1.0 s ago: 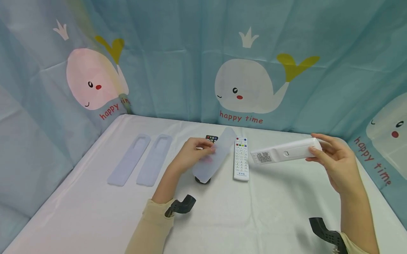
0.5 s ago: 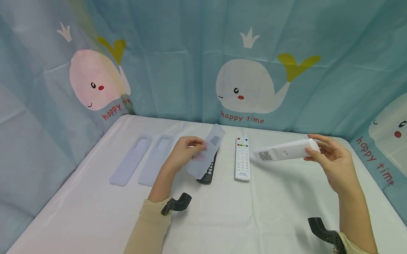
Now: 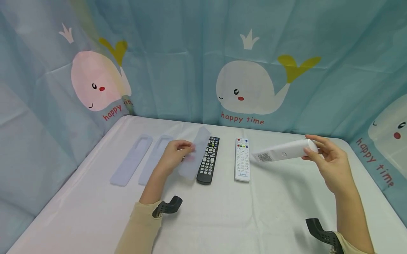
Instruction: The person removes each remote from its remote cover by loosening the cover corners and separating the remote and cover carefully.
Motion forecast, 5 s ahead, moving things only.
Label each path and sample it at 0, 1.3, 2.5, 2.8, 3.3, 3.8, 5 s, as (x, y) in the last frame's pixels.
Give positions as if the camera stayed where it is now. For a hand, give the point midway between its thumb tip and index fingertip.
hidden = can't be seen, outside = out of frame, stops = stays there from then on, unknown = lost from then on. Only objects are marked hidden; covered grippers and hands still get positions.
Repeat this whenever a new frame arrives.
translucent silicone remote cover: (194, 153) (181, 161) stops
white remote with QR sticker: (284, 152) (281, 152) (255, 168) (255, 168) (255, 168) (255, 168) hidden
left hand: (190, 148) (174, 156) (168, 155) stops
right hand: (301, 143) (302, 143) (287, 146) (274, 149) (255, 159) (247, 167) unknown

